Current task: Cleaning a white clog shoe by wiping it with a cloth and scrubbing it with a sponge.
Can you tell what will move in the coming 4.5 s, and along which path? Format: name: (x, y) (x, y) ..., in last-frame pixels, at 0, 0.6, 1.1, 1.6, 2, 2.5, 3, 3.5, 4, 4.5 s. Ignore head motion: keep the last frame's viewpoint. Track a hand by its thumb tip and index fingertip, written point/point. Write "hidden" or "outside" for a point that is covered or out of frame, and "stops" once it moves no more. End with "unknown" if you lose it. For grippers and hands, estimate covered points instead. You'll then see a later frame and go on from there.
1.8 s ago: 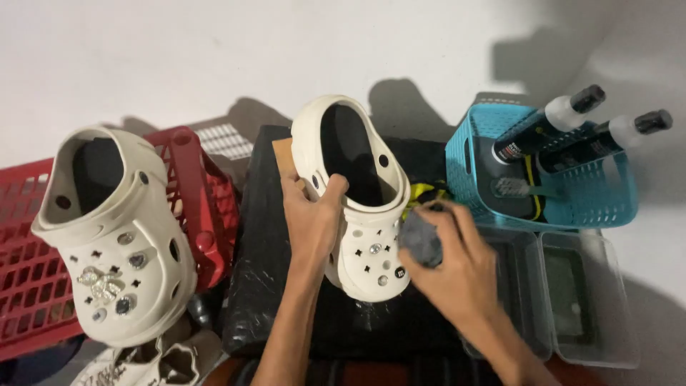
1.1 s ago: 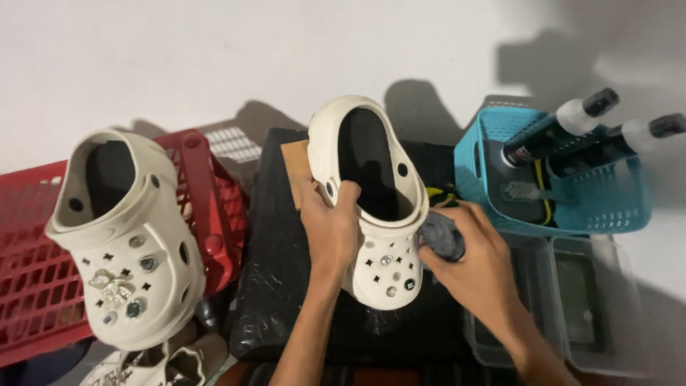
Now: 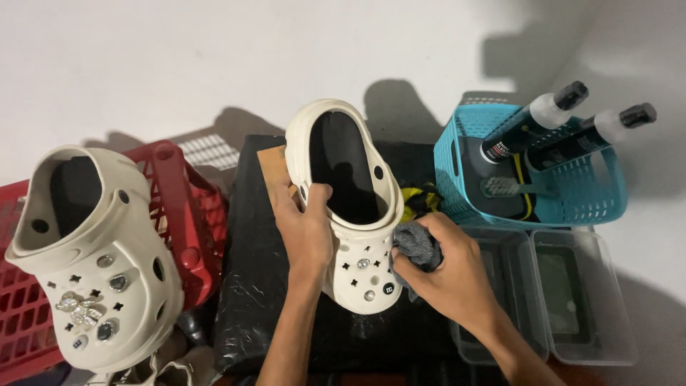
white clog with small charms: (348, 209) (358, 209) (359, 201) (361, 201) (359, 200) (354, 199) (352, 199) (338, 207) (317, 187) (324, 182)
grey cleaning cloth: (416, 248) (433, 235) (436, 236) (442, 231) (411, 239) (411, 257) (375, 275) (408, 281) (426, 271) (367, 327)
left hand: (324, 189)/(315, 183) (343, 172)/(317, 172) (360, 214)/(314, 145) (368, 217)/(339, 151) (365, 194)/(324, 155) (382, 204)/(321, 145) (371, 201)/(326, 146) (349, 196)/(303, 179) (302, 181)/(261, 173) (317, 185)/(268, 173)
right hand: (398, 254)/(409, 243) (413, 235)/(425, 211) (410, 226)/(426, 210) (429, 216)/(435, 208) (391, 241)/(410, 229) (373, 270)/(446, 233) (363, 289)/(355, 261) (422, 289)/(402, 268) (402, 269)/(426, 269) (351, 348)/(355, 328)

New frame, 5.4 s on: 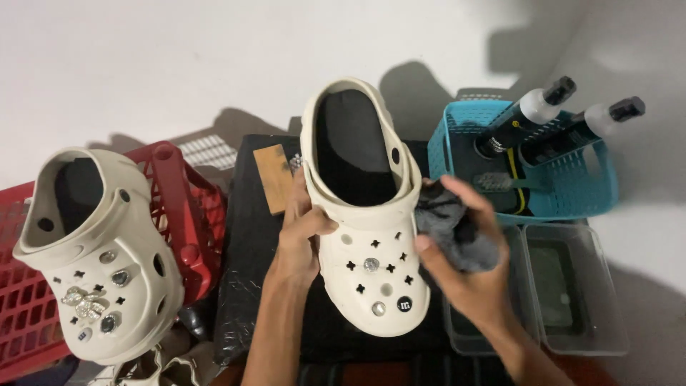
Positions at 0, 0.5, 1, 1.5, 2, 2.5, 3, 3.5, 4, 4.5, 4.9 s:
white clog with small charms: (364, 209) (366, 223) (367, 226) (359, 223) (357, 221) (362, 213) (359, 212) (366, 219) (368, 222) (375, 221) (382, 220)
grey cleaning cloth: (454, 228) (464, 240) (465, 254) (460, 271) (453, 284) (437, 249) (430, 253) (440, 232) (437, 235) (445, 238) (456, 237)
left hand: (333, 223)/(337, 167) (326, 202)/(327, 177) (325, 206)/(332, 224) (312, 193)/(327, 208) (285, 196)/(304, 167) (340, 181)/(308, 158) (329, 178)/(322, 166) (329, 184)/(326, 168) (330, 180)/(320, 160) (364, 191)/(331, 153) (381, 214)/(341, 146)
right hand: (420, 240)/(448, 181) (435, 246)/(473, 192) (448, 251)/(459, 208) (439, 256)/(448, 230) (433, 274)/(428, 250) (421, 238)/(434, 218) (420, 243)/(433, 217) (431, 221)/(441, 196) (404, 247)/(445, 202) (411, 237)/(448, 202) (426, 233)/(457, 203)

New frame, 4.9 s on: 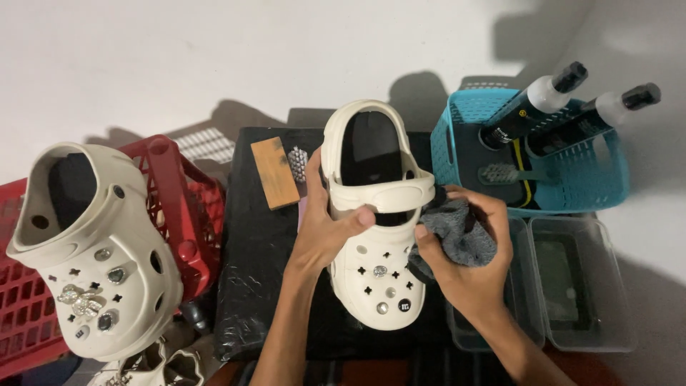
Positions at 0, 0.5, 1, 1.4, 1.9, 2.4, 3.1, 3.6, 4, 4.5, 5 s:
white clog with small charms: (375, 216) (376, 215) (379, 220) (373, 221) (372, 223) (364, 216) (362, 212) (355, 217) (346, 212) (345, 209) (357, 209)
grey cleaning cloth: (452, 234) (451, 233) (462, 225) (456, 237) (457, 229) (427, 258) (434, 258) (427, 253) (393, 263) (368, 284) (381, 270)
left hand: (372, 211)/(333, 138) (383, 207)/(334, 144) (370, 194)/(337, 147) (352, 182)/(336, 150) (334, 174)/(334, 156) (338, 173)/(315, 158) (342, 176)/(316, 159) (333, 162)/(295, 176) (330, 165)/(304, 174) (332, 168)/(313, 185) (343, 168)/(315, 192)
right hand: (421, 229)/(453, 197) (419, 229)/(456, 197) (428, 219)/(455, 194) (425, 234)/(447, 202) (441, 216)/(459, 195) (399, 246)/(424, 227) (415, 249)/(429, 223) (409, 243)/(426, 217) (368, 260)/(392, 222) (365, 283)/(346, 269) (376, 265)/(366, 246)

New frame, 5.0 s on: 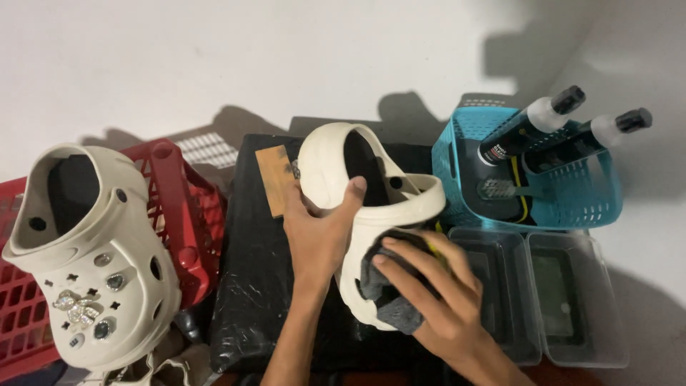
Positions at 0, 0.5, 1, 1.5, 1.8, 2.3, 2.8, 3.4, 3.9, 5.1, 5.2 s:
white clog with small charms: (368, 220) (375, 221) (365, 222) (360, 226) (381, 251) (353, 233) (373, 258) (373, 265) (372, 266) (372, 251) (363, 237)
grey cleaning cloth: (392, 281) (391, 292) (381, 293) (435, 297) (478, 226) (445, 282) (450, 264) (463, 285) (456, 286) (448, 276) (442, 267)
left hand: (355, 179)/(326, 202) (363, 184)/(337, 194) (353, 183)/(321, 209) (347, 201)/(330, 190) (343, 205)/(364, 171) (305, 208)/(314, 202) (327, 217)/(335, 219) (333, 228)/(330, 233) (329, 219)/(321, 231) (324, 213)/(324, 218) (318, 201)/(326, 207)
right hand: (387, 276)/(378, 256) (380, 286)/(379, 261) (369, 289)/(365, 262) (413, 290)/(420, 263) (477, 223)/(476, 183) (428, 277)/(422, 248) (437, 254)/(440, 228) (459, 279)/(478, 243) (451, 281)/(467, 248) (439, 265)/(437, 239) (425, 258)/(435, 237)

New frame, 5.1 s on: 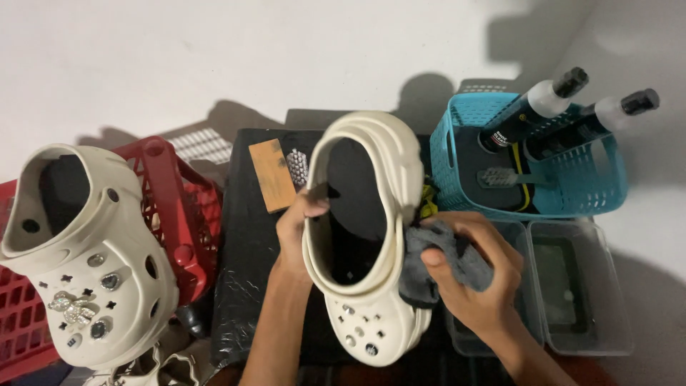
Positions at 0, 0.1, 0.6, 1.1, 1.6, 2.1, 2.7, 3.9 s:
white clog with small charms: (366, 240) (357, 227) (329, 212) (332, 209) (335, 204) (334, 204) (335, 204) (339, 209)
grey cleaning cloth: (439, 264) (434, 255) (373, 289) (382, 270) (387, 264) (377, 270) (405, 235) (387, 255)
left hand: (315, 203)/(316, 209) (309, 191)/(318, 197) (304, 175)/(295, 174) (309, 167)/(294, 184) (321, 161)/(299, 178) (316, 161)/(302, 175) (332, 174)/(280, 151) (322, 181)/(308, 154)
right hand: (429, 253)/(429, 226) (415, 246)/(426, 224) (368, 304)/(359, 263) (381, 281)/(365, 255) (386, 273)/(375, 235) (366, 308)/(359, 240) (419, 261)/(388, 231) (380, 279)/(370, 239)

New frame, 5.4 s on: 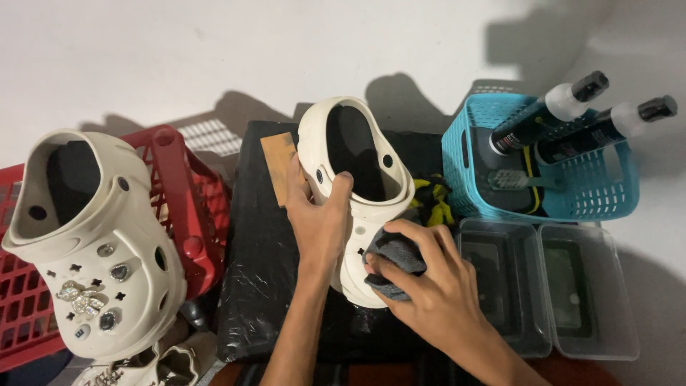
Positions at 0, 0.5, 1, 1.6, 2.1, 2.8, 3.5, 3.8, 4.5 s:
white clog with small charms: (357, 204) (360, 206) (365, 203) (367, 205) (363, 205) (365, 202) (376, 202) stops
grey cleaning cloth: (394, 264) (403, 266) (402, 269) (423, 256) (429, 242) (429, 250) (434, 252) (419, 264) (448, 270)
left hand: (343, 176)/(312, 145) (346, 178)/(320, 144) (351, 177)/(306, 146) (353, 178)/(308, 148) (346, 178)/(314, 147) (351, 172)/(304, 145) (364, 174)/(307, 148) stops
right hand: (374, 266)/(374, 260) (378, 263)/(387, 253) (382, 271)/(390, 264) (401, 264)/(419, 251) (406, 254)/(410, 228) (402, 248)/(417, 240) (408, 257)/(426, 246) (395, 269)/(411, 259) (454, 252)/(444, 248)

